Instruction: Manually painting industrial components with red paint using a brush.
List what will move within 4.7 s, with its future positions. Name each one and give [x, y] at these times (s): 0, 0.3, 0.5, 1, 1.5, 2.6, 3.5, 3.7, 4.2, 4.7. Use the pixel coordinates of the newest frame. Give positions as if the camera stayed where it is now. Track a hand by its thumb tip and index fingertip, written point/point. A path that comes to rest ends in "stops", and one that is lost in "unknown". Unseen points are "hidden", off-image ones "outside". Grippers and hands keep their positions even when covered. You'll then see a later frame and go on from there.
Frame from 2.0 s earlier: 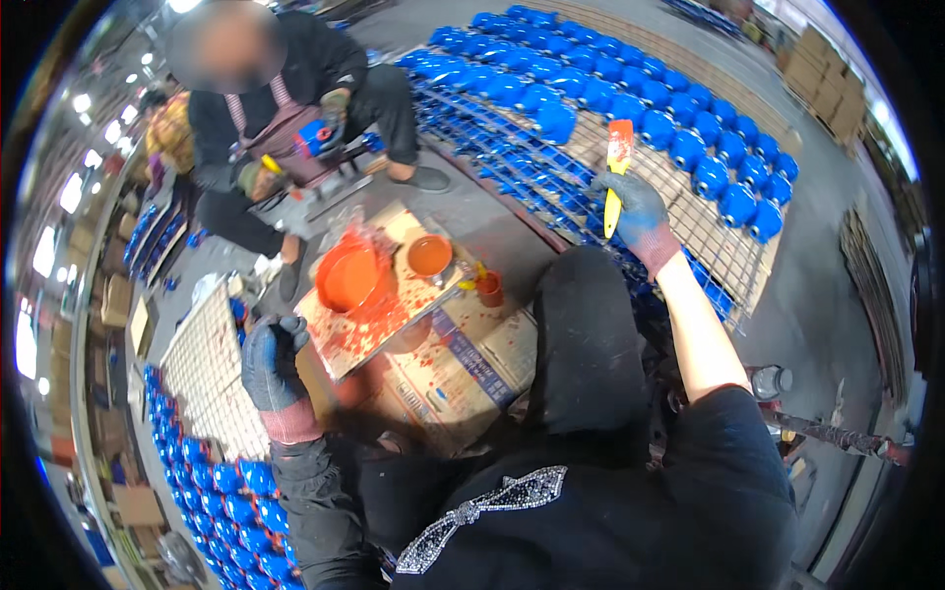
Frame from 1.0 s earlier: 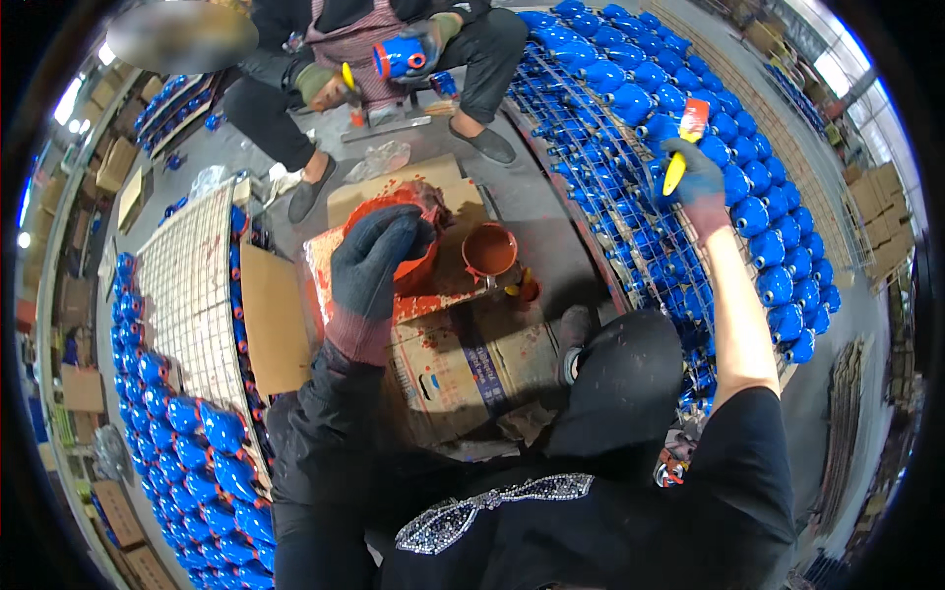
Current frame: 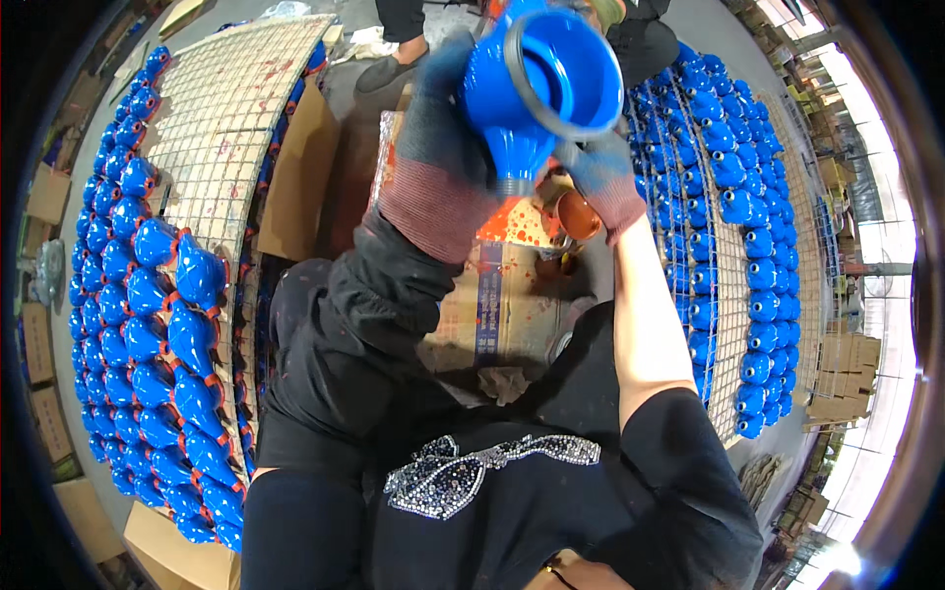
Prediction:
yellow-handled paintbrush: [583, 156] [503, 139] [516, 155] [658, 129] [725, 175] [636, 131] [678, 132] [674, 134] [651, 130] [641, 131]
blue water meter housing: [539, 88] [453, 42] [463, 36] [480, 62] [578, 154] [523, 123] [504, 117] [514, 117] [497, 114] [498, 140]
left hand: [444, 37]/[532, 44] outside [377, 15]/[455, 6] [530, 99]/[496, 51] [570, 201]/[605, 125] [486, 123]/[492, 76] [498, 91]/[464, 86] [532, 125]/[472, 86] [513, 154]/[456, 92] [500, 188]/[459, 116]
right hand: [545, 140]/[551, 126] [493, 155]/[496, 145] [509, 174]/[512, 165] [639, 134]/[652, 106] [699, 174]/[720, 145] [681, 179]/[689, 148] [682, 146]/[687, 123] [676, 144]/[681, 120] [652, 140]/[655, 113] [636, 139]/[643, 112]

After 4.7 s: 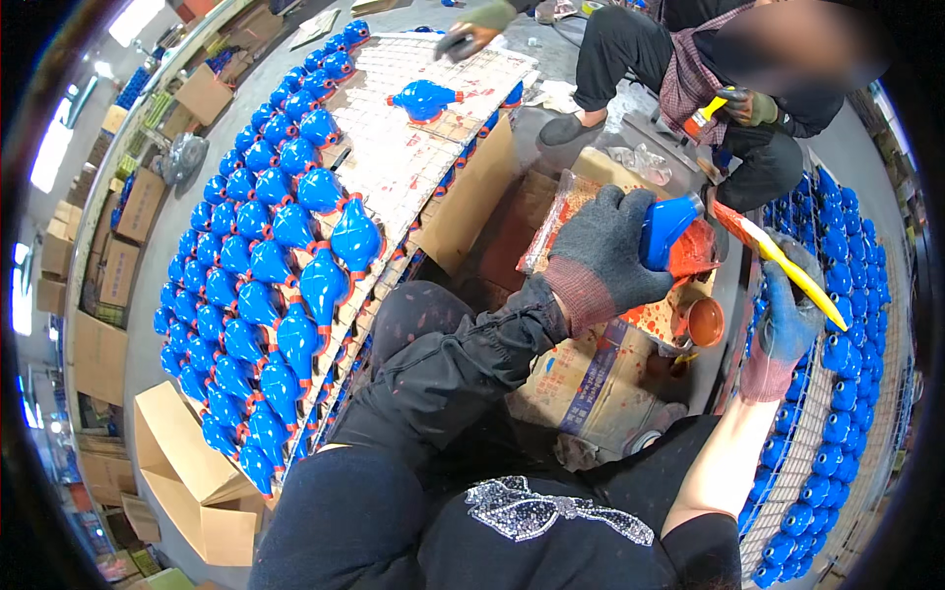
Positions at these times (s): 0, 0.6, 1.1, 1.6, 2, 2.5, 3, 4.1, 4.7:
yellow-handled paintbrush: [778, 260] [780, 268] [777, 272] [763, 265] [776, 281] [768, 269] [756, 255] [763, 288] [758, 273]
blue water meter housing: [664, 233] [671, 249] [672, 257] [670, 272] [671, 259] [671, 286] [676, 260] [672, 271] [676, 280]
left hand: [660, 276]/[645, 202] [656, 288]/[657, 218] [656, 294]/[660, 236] [648, 300]/[667, 242] [665, 301]/[660, 236] [671, 244]/[696, 257] [633, 199]/[692, 221] [664, 304]/[676, 235] [647, 217]/[692, 236]
right hand: [773, 265]/[784, 242] [768, 271]/[783, 252] [762, 273]/[773, 255] [739, 265]/[752, 250] [749, 276]/[763, 256] [773, 295]/[783, 270] [754, 272]/[764, 250] [738, 288]/[746, 268] [756, 299]/[774, 280]

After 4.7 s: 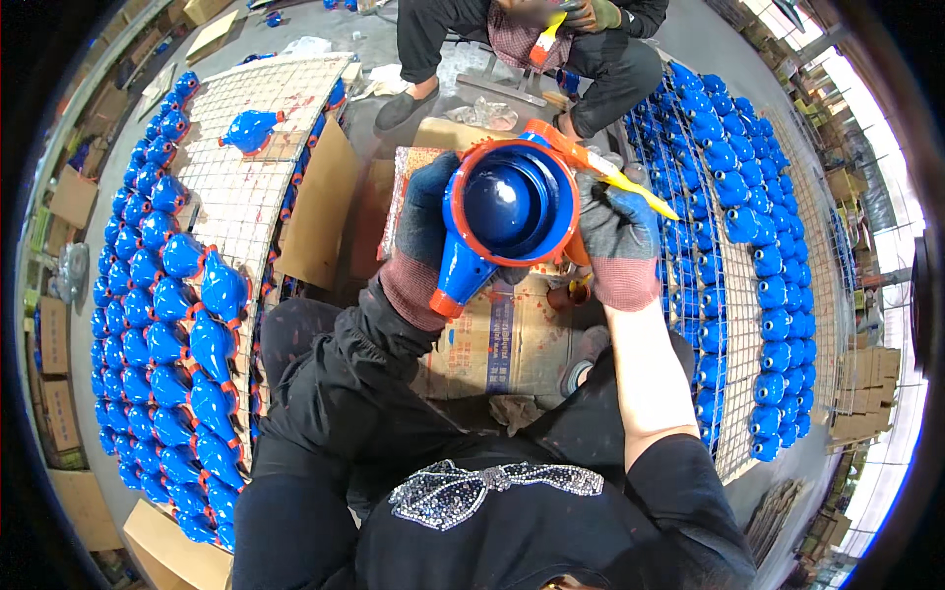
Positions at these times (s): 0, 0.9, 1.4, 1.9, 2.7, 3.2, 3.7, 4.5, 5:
yellow-handled paintbrush: [608, 173] [640, 206] [555, 287] [579, 297] [572, 322] [591, 250] [642, 211] [581, 201] [556, 251]
blue water meter housing: [505, 209] [470, 144] [457, 125] [463, 109] [483, 116] [455, 112] [357, 116] [199, 226] [194, 222]
left hand: [447, 160]/[512, 161] [416, 147]/[462, 111] [398, 113]/[447, 98] [391, 100]/[440, 72] [377, 108]/[454, 71] [346, 119]/[454, 84] [331, 131]/[346, 89] [212, 199]/[181, 213] [192, 200]/[185, 204]
right hand: [615, 198]/[629, 174] [642, 224]/[651, 201] [550, 315]/[540, 300] [571, 325]/[581, 311] [571, 356]/[594, 334] [618, 271]/[624, 240] [662, 232]/[653, 196] [596, 215]/[601, 194] [556, 257]/[546, 238]

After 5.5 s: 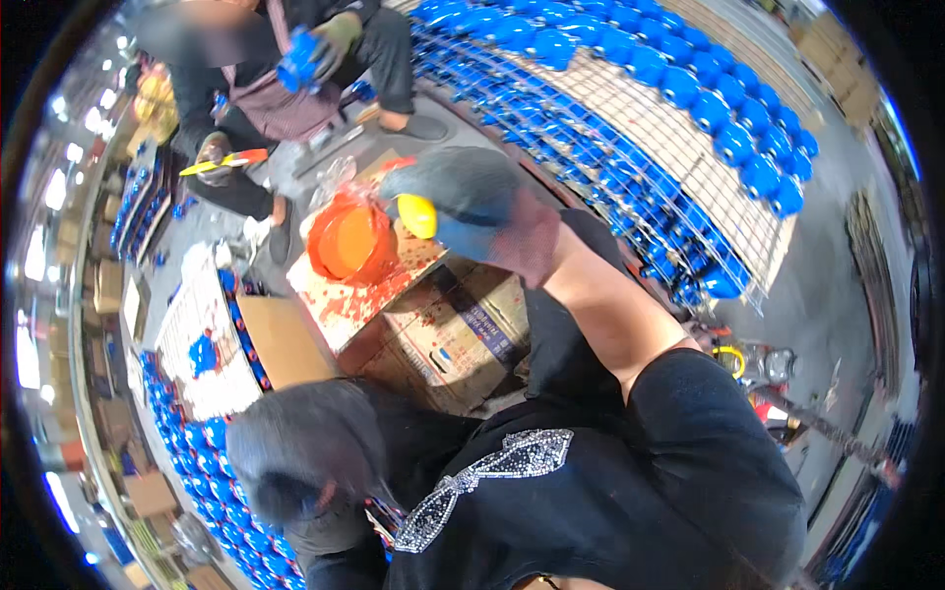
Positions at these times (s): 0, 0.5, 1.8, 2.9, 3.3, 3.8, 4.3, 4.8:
yellow-handled paintbrush: [413, 214] [788, 168] [549, 95] [349, 231] [333, 199] [324, 157] [325, 166] [311, 196]
blue water meter housing: [787, 195] [785, 197] [497, 213] [200, 288] [224, 280] [320, 235] [273, 241] [264, 278]
right hand: [421, 221]/[394, 190] [773, 163]/[776, 149] [524, 146]/[515, 116] [356, 248]/[348, 241] [333, 218]/[323, 205] [315, 182]/[304, 152] [320, 187]/[315, 153] [346, 195]/[328, 166]

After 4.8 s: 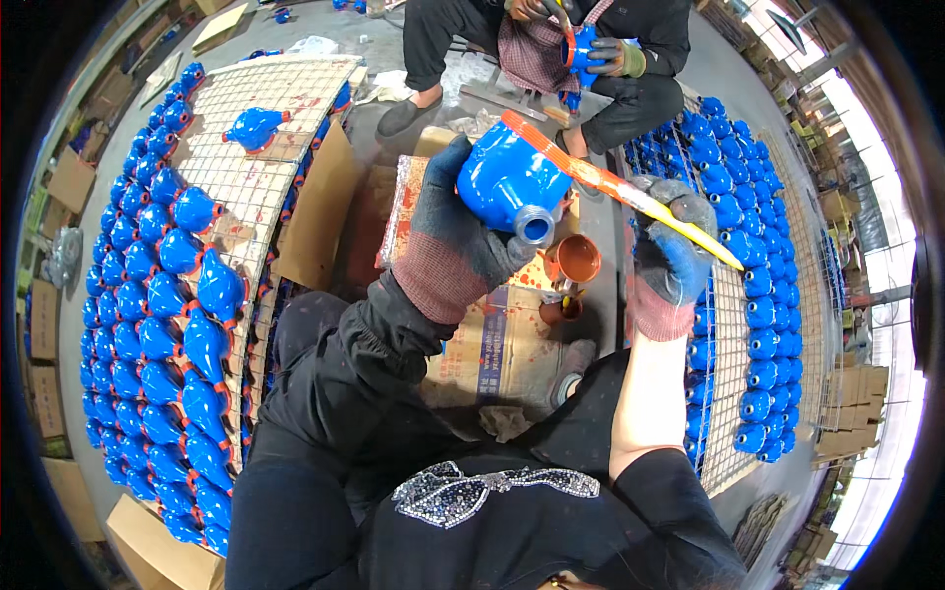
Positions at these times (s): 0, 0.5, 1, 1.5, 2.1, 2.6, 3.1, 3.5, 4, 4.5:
yellow-handled paintbrush: [628, 193] [644, 184] [633, 196] [645, 195] [609, 196] [663, 179] [621, 207] [644, 204] [638, 235] [704, 282]
blue water meter housing: [514, 180] [511, 185] [534, 212] [519, 226] [515, 208] [525, 205] [533, 222] [522, 229] [521, 225] [593, 260]
left hand: [453, 135]/[531, 143] [465, 145]/[529, 151] [520, 246]/[517, 183] [536, 215]/[522, 181] [483, 193]/[524, 170] [480, 151]/[532, 148] [530, 254]/[525, 194] [537, 215]/[531, 181] [507, 184]/[575, 215] [581, 222]/[633, 259]
right hand: [654, 233]/[672, 206] [645, 205]/[656, 180] [613, 198]/[625, 178] [638, 210]/[654, 186] [599, 204]/[608, 182] [667, 196]/[675, 172] [599, 215]/[603, 193] [636, 218]/[649, 192] [633, 238]/[640, 222] [702, 289]/[710, 272]

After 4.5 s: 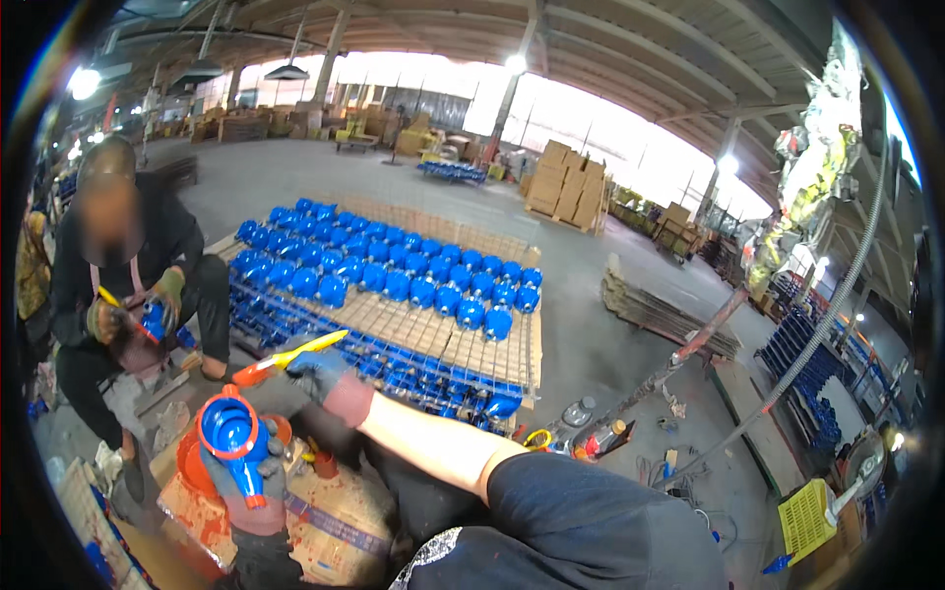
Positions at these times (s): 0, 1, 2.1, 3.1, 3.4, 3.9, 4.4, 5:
yellow-handled paintbrush: [291, 357] [264, 482] [262, 465] [278, 443] [363, 351] [491, 308] [499, 316] [463, 315]
blue water meter housing: [233, 435] [172, 460] hidden hidden hidden hidden hidden hidden
blue water meter housing: [498, 323] [498, 323] [498, 323] [498, 323] [498, 323] [498, 323] [502, 318] [454, 336]
left hand: [206, 429]/[246, 407] [140, 470]/[154, 437] unknown
right hand: [295, 361]/[287, 349] [263, 484]/[252, 482] [266, 470]/[248, 467] [282, 444]/[271, 433] [355, 369]/[345, 351] [473, 319]/[475, 307] [490, 329]/[490, 319] [456, 331]/[450, 321]

